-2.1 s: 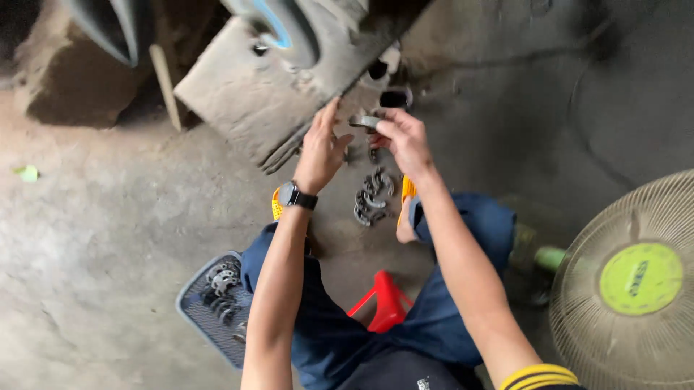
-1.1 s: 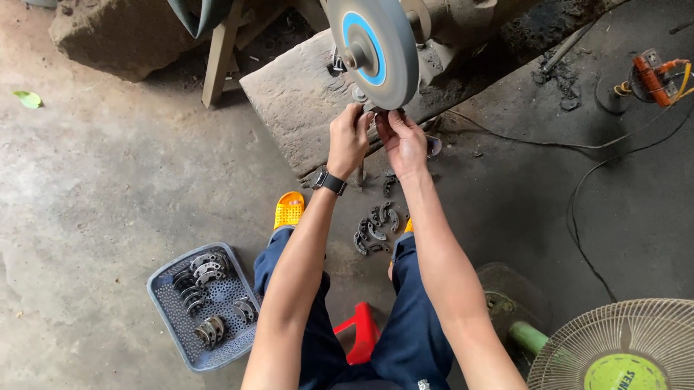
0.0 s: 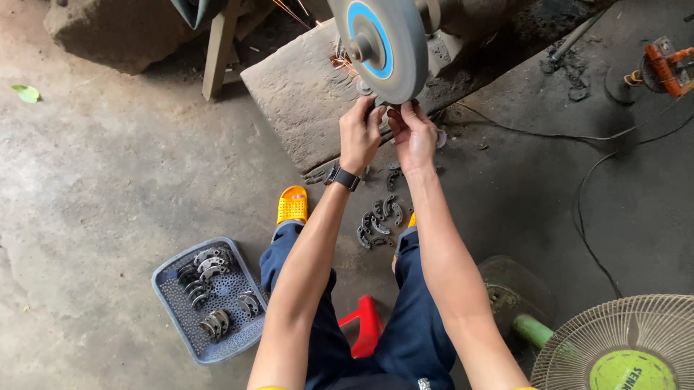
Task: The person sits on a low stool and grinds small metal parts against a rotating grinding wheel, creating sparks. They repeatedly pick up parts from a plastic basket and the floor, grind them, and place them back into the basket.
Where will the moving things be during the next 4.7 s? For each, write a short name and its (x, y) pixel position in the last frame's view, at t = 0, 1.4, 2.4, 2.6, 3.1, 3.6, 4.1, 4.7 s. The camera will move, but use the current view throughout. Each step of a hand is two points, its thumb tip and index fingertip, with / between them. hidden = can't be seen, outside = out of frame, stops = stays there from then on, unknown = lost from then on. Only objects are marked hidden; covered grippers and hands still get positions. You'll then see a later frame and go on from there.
curved metal brake shoe: (387, 104) (380, 102) (370, 106) (376, 104) (366, 107) (368, 105) (368, 103) (362, 103)
left hand: (383, 105)/(380, 99) (373, 104)/(373, 106) (363, 117)/(362, 116) (372, 110)/(370, 109) (352, 120)/(349, 115) (361, 123)/(361, 126) (363, 117)/(360, 116) (357, 116)/(354, 114)
right hand: (405, 100)/(404, 100) (397, 101)/(396, 100) (384, 104)/(382, 105) (393, 103)/(391, 102) (373, 108)/(370, 107) (375, 103)/(373, 110) (379, 103)/(376, 105) (376, 102)/(372, 103)

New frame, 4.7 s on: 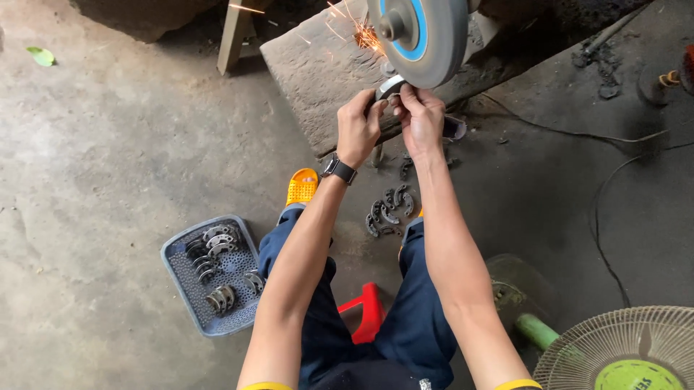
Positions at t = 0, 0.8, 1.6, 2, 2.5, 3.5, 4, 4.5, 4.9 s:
left hand: (384, 99)/(380, 97) (378, 106)/(381, 105) (378, 103)/(378, 105) (387, 107)/(389, 108) (383, 104)/(385, 104) (364, 106)/(363, 107) (379, 107)/(380, 114) (374, 103)/(376, 107) (364, 105)/(365, 114)
right hand: (404, 86)/(400, 87) (399, 84)/(396, 87) (398, 84)/(393, 85) (414, 89)/(411, 91) (410, 88)/(405, 90) (388, 92)/(385, 91) (402, 88)/(398, 89) (398, 84)/(393, 88) (387, 87)/(384, 89)

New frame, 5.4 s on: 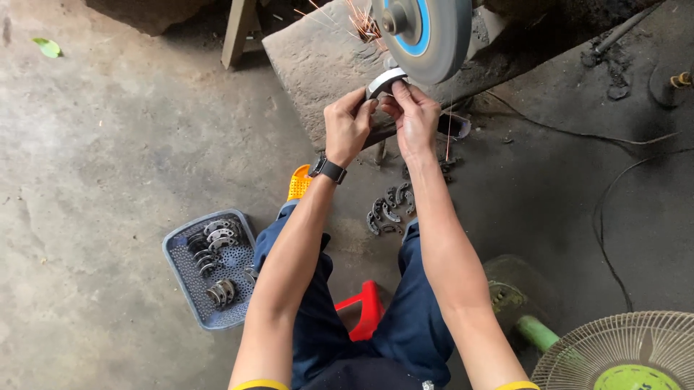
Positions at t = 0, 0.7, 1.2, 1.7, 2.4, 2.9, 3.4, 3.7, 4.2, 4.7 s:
curved metal brake shoe: (385, 80) (386, 80) (391, 84) (396, 80) (408, 86) (407, 85) (406, 84) (386, 81) (412, 88) (412, 84)
left hand: (371, 100)/(372, 100) (378, 90)/(375, 88) (386, 89)/(383, 85) (393, 85)/(390, 80) (399, 93)/(395, 93) (403, 85)/(401, 87) (407, 85)/(404, 85) (377, 93)/(376, 90) (406, 89)/(404, 83) (407, 84)/(406, 81)
right hand: (396, 82)/(392, 84) (405, 83)/(403, 84) (413, 85)/(409, 86) (419, 82)/(416, 84) (425, 83)/(423, 82) (427, 75)/(424, 75) (430, 74)/(426, 74) (401, 79)/(397, 78) (432, 77)/(429, 79) (433, 77)/(428, 75)

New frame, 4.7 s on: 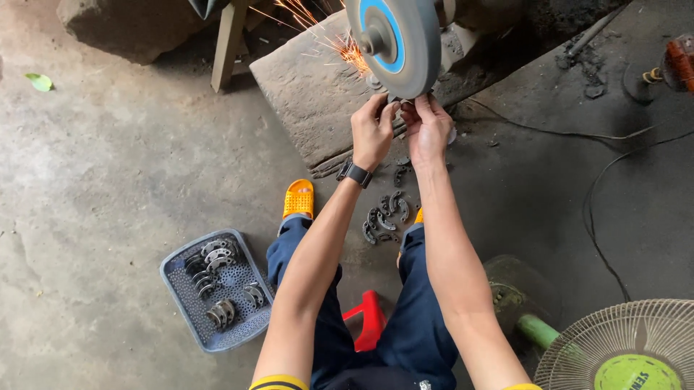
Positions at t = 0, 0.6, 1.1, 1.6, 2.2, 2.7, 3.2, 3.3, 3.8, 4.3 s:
curved metal brake shoe: (399, 100) (373, 102) (383, 103) (401, 99) (369, 106) (376, 96) (379, 97) (380, 98) (373, 102) (370, 95)
left hand: (394, 100)/(393, 97) (362, 118)/(360, 114) (377, 114)/(377, 109) (398, 102)/(396, 97) (355, 120)/(352, 113) (362, 111)/(363, 106) (371, 104)/(370, 97) (373, 104)/(372, 99) (358, 117)/(357, 109) (357, 114)/(362, 116)
right hand: (418, 92)/(414, 90) (383, 100)/(380, 100) (401, 96)/(396, 98) (421, 90)/(418, 91) (378, 107)/(374, 105) (387, 96)/(381, 96) (396, 97)/(390, 94) (399, 98)/(393, 95) (383, 104)/(382, 105) (382, 98)/(379, 99)

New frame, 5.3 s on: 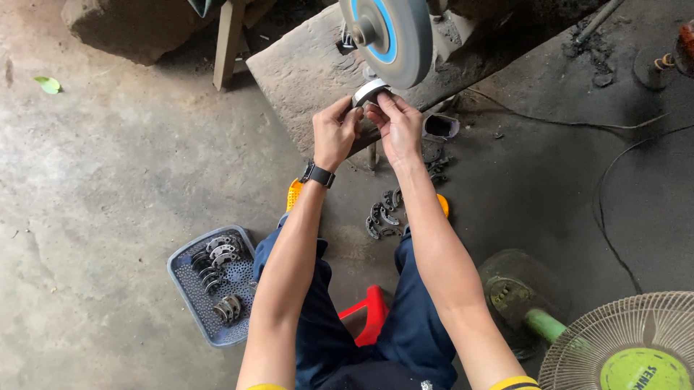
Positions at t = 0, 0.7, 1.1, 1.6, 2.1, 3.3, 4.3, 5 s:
curved metal brake shoe: (370, 90) (359, 87) (403, 97) (397, 95) (381, 102) (384, 95) (220, 219) (200, 256)
left hand: (354, 110)/(360, 110) (345, 105)/(345, 98) (388, 101)/(387, 110) (383, 102)/(386, 106) (378, 122)/(385, 128) (373, 108)/(369, 95) (238, 247)/(228, 236) (205, 270)/(204, 267)
right hand: (381, 95)/(379, 94) (369, 91)/(365, 91) (413, 102)/(410, 105) (407, 96)/(403, 99) (392, 94)/(389, 98) (399, 95)/(399, 92) (404, 184)/(399, 181) (414, 195)/(412, 195)

